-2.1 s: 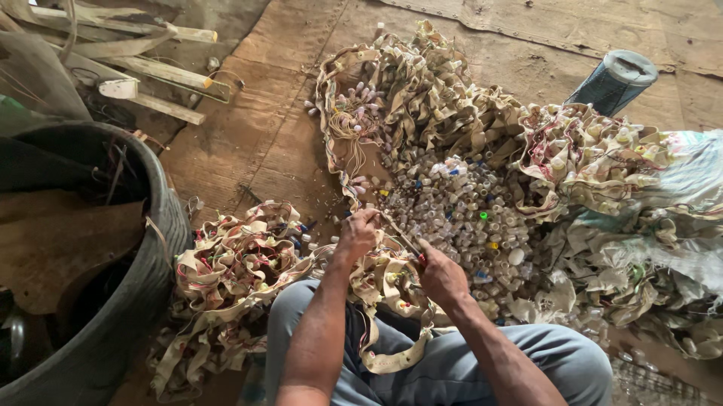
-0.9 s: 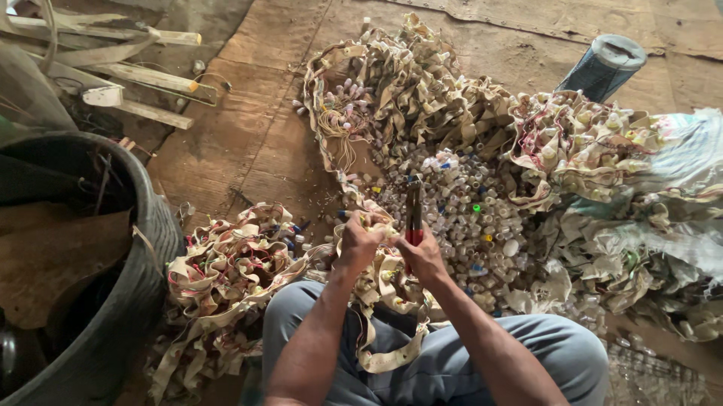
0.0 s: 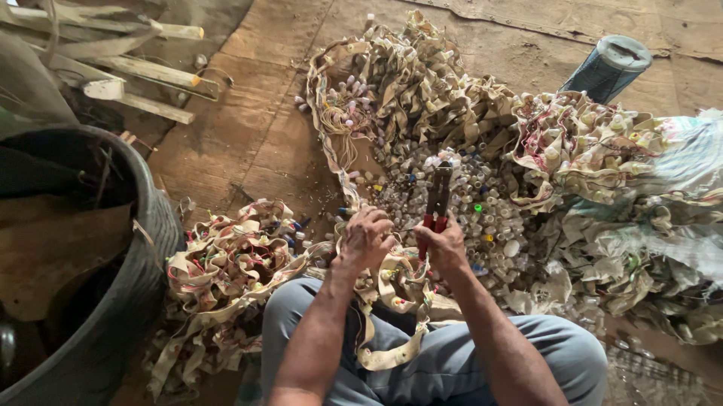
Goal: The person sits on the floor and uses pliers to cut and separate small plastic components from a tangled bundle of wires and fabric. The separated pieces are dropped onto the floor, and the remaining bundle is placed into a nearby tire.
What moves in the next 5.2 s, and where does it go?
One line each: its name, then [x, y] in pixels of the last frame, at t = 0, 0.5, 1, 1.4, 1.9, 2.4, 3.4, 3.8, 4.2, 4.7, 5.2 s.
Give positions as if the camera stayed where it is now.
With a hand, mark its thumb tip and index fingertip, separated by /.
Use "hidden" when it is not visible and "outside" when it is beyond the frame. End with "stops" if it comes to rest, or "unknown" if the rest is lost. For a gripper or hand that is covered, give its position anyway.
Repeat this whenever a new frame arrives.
red-handled pliers: [436, 206] [427, 222] [409, 224] [396, 236] [395, 233] [416, 227] [425, 227] [444, 210] [439, 209] [423, 233] [411, 233]
long beige fabric strip with wires and small bulbs: [364, 212] [363, 213] [351, 199] [350, 198] [351, 197] [354, 206] [385, 222] [393, 225] [371, 214] [365, 211] [357, 206]
left hand: [389, 237]/[390, 228] [394, 227]/[393, 225] [373, 209]/[371, 207] [371, 207]/[369, 205] [376, 212]/[374, 206] [355, 200]/[356, 199] [366, 222]/[372, 227] [373, 218]/[362, 212] [406, 236]/[401, 229] [395, 227]/[393, 222] [375, 212]/[375, 214]
right hand: [416, 229]/[428, 221] [416, 227]/[420, 224] [414, 250]/[409, 239] [402, 263]/[404, 240] [404, 263]/[402, 231] [412, 242]/[413, 249] [411, 225]/[420, 223] [425, 220]/[436, 213] [420, 225]/[432, 217] [415, 230]/[418, 233] [411, 241]/[409, 234]

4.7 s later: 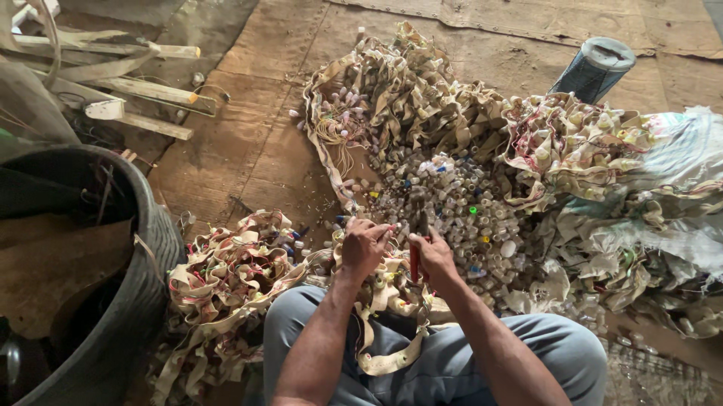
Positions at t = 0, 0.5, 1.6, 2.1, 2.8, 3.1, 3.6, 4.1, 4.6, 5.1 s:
red-handled pliers: [419, 237] [406, 237] [394, 239] [394, 239] [407, 232] [408, 236] [416, 248] [427, 232] [418, 288] [418, 288]
long beige fabric strip with wires and small bulbs: [361, 218] [353, 213] [347, 211] [346, 211] [353, 225] [352, 220] [357, 211] [367, 219] [379, 225] [378, 231]
left hand: [391, 232]/[390, 227] [371, 218]/[371, 220] [364, 217]/[366, 218] [364, 221]/[365, 218] [347, 213]/[337, 222] [362, 223]/[346, 228] [398, 219]/[375, 219] [360, 221]/[365, 213] [372, 231]/[378, 230] [386, 233]/[384, 230]
right hand: [411, 234]/[415, 237] [407, 244]/[405, 238] [411, 258]/[409, 237] [410, 258]/[407, 238] [406, 247]/[403, 250] [405, 248]/[402, 250] [401, 253]/[406, 258] [416, 251]/[418, 258] [415, 248]/[416, 230] [397, 244]/[392, 236]

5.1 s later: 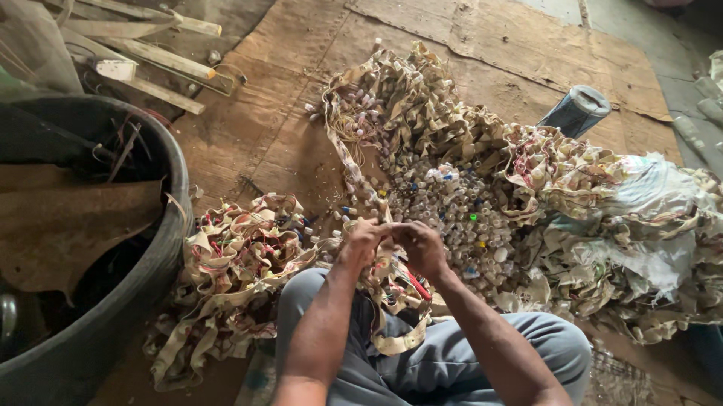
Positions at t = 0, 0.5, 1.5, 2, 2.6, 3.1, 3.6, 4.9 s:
red-handled pliers: [415, 282] [415, 282] [405, 248] [407, 232] [390, 242] [391, 242] [396, 242] [416, 232]
long beige fabric strip with wires and small bulbs: [382, 221] [383, 218] [349, 210] [351, 206] [355, 201] [355, 204] [353, 214] [361, 222]
left hand: [388, 224]/[385, 222] [393, 224]/[393, 225] [359, 215]/[358, 213] [363, 206]/[364, 206] [369, 205]/[367, 200] [368, 211]/[365, 209] [361, 222]/[362, 217] [356, 196]/[365, 201]
right hand: [402, 233]/[397, 226] [410, 228]/[400, 218] [399, 255]/[401, 259] [400, 265]/[404, 261] [399, 269]/[398, 266] [402, 271]/[403, 262] [411, 261]/[412, 258] [406, 244]/[400, 244]

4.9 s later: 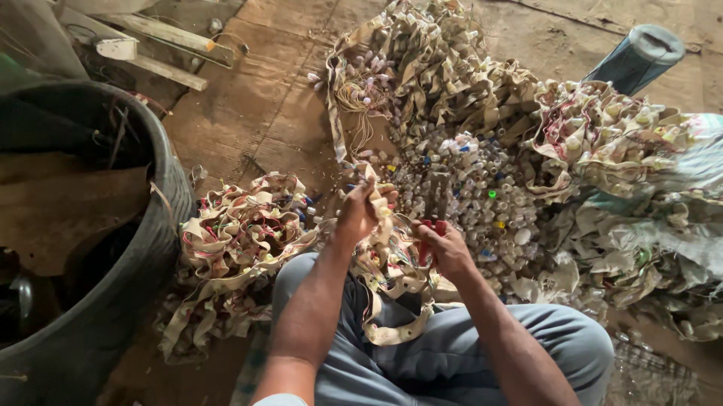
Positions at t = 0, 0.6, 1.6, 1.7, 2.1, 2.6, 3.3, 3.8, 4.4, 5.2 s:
red-handled pliers: [433, 217] [476, 191] [450, 205] [451, 208] [459, 216] [438, 223] [409, 218] [411, 211] [410, 245] [424, 217]
long beige fabric strip with wires and small bulbs: [376, 203] [441, 199] [407, 215] [409, 217] [416, 216] [407, 219] [380, 218] [382, 216] [380, 204] [381, 199]
tangled bundle of beige fabric and red wires: [239, 248] [239, 248] [269, 222] [271, 221] [238, 240] [238, 240] [232, 229] [237, 232] [224, 255] [224, 255]
left hand: [368, 176]/[381, 179] [382, 264]/[373, 217] [266, 225]/[263, 219] [273, 220]/[272, 216] [366, 229]/[374, 193] [371, 207]/[365, 184] [236, 258]/[213, 237] [218, 256]/[192, 248] [372, 202]/[374, 195] [382, 211]/[385, 218]
right hand: [423, 229]/[418, 228] [455, 204]/[458, 200] [430, 221]/[436, 214] [430, 225]/[432, 219] [437, 230]/[444, 218] [422, 226]/[427, 224] [390, 234]/[393, 228] [394, 225]/[400, 217] [397, 264]/[401, 255] [409, 232]/[411, 230]

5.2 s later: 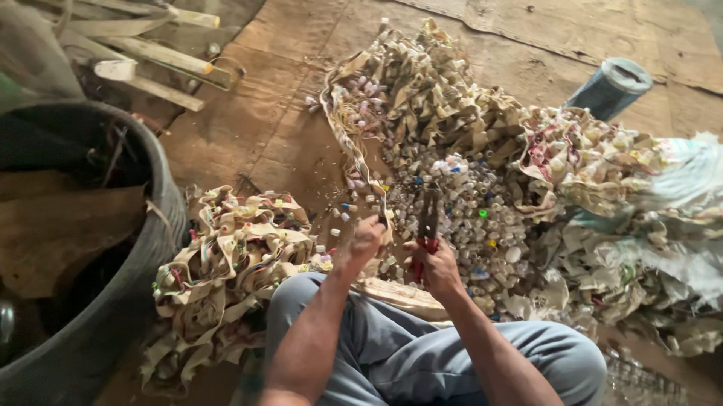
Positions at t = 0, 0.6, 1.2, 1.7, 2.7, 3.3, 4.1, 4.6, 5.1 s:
red-handled pliers: [427, 231] [425, 216] [418, 225] [397, 242] [398, 242] [412, 241] [415, 241] [433, 217] [421, 218]
long beige fabric strip with wires and small bulbs: [383, 214] [397, 231] [382, 215] [368, 207] [380, 208] [374, 208] [383, 212] [401, 224] [390, 224]
left hand: [384, 226]/[387, 232] [404, 244]/[410, 241] [387, 220]/[390, 214] [377, 213]/[374, 202] [387, 223]/[387, 206] [375, 221]/[378, 207] [386, 215]/[394, 219] [388, 241]/[402, 235] [400, 233]/[399, 235]
right hand: [412, 245]/[415, 243] [406, 239]/[416, 233] [413, 243]/[413, 239] [403, 270]/[403, 248] [409, 274]/[397, 238] [402, 252]/[405, 269] [411, 255]/[408, 257] [413, 227]/[422, 231] [402, 238]/[406, 233]

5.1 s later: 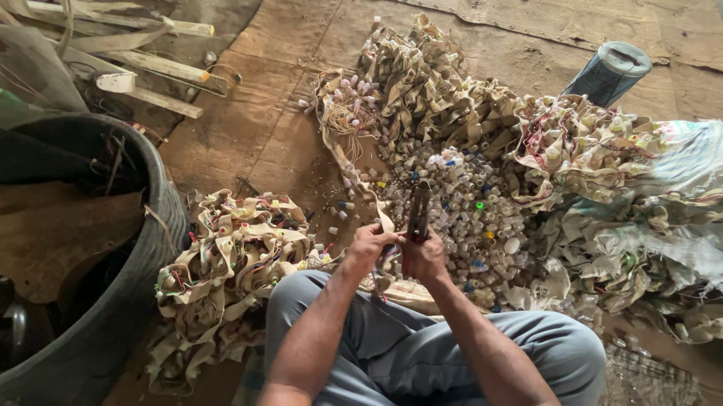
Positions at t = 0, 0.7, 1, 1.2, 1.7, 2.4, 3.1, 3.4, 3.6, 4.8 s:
red-handled pliers: [417, 218] [410, 236] [407, 241] [398, 241] [385, 246] [385, 246] [407, 239] [406, 236] [414, 225] [427, 208]
long beige fabric strip with wires and small bulbs: [386, 224] [361, 215] [361, 212] [360, 211] [348, 208] [350, 208] [354, 206] [357, 202] [374, 207] [381, 222]
left hand: [396, 234]/[396, 236] [380, 225]/[375, 223] [378, 224]/[372, 220] [376, 221]/[371, 216] [361, 212]/[359, 208] [363, 218]/[360, 214] [354, 225]/[362, 209] [354, 207]/[362, 205] [375, 219]/[376, 216] [388, 227]/[375, 217]
right hand: [399, 238]/[403, 234] [407, 244]/[405, 250] [404, 259]/[401, 258] [395, 263]/[391, 264] [401, 282]/[394, 273] [403, 280]/[397, 272] [400, 253]/[404, 265] [406, 253]/[402, 250] [410, 248]/[408, 241] [409, 237]/[420, 221]

